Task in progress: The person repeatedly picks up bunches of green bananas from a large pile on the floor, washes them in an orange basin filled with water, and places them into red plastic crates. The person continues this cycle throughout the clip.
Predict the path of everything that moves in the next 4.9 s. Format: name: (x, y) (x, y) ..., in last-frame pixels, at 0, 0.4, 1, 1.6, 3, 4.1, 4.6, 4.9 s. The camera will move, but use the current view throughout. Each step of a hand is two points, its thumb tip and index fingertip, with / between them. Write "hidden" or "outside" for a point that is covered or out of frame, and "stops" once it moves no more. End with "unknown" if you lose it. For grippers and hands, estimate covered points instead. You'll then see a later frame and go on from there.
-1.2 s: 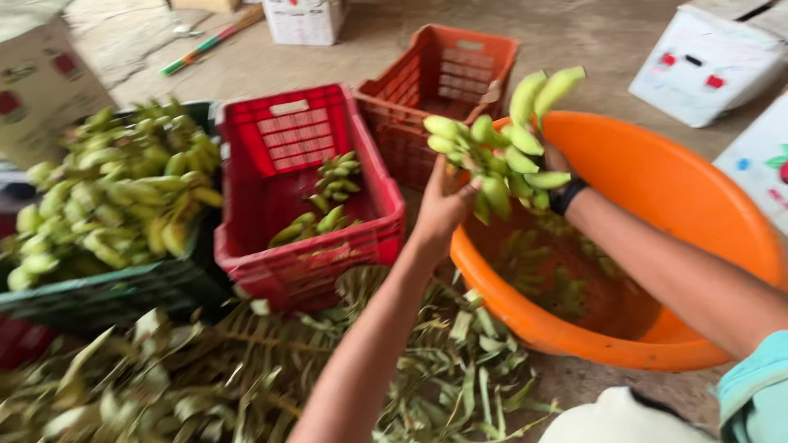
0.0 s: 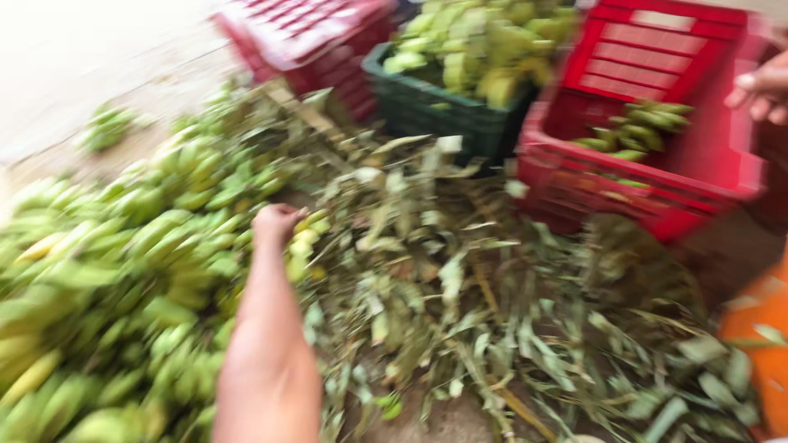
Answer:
yellow-green banana bunch: (305, 240) (305, 240) (305, 240) (304, 231) (381, 228) (556, 86) outside outside
curved green banana bunch: hidden (186, 248) (186, 248) (186, 248) (194, 240) (485, 102) outside outside
left hand: (305, 213)/(300, 217) (276, 223)/(270, 239) (327, 244)/(289, 214) (294, 242)/(291, 235) (212, 244)/(176, 254) (490, 110)/(481, 113) outside outside
right hand: (733, 94)/(727, 112) (336, 170)/(324, 161) (360, 184)/(354, 179) (355, 183)/(347, 179) (391, 226)/(385, 224) (559, 96)/(560, 87) outside outside

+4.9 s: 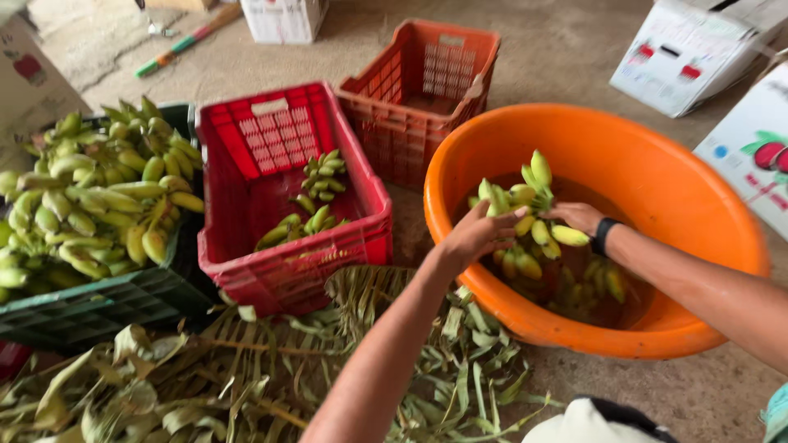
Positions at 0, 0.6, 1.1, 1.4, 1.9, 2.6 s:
left hand: (523, 211)/(503, 198) outside outside outside outside outside
right hand: (538, 209)/(536, 213) (328, 214)/(325, 210) outside outside outside outside

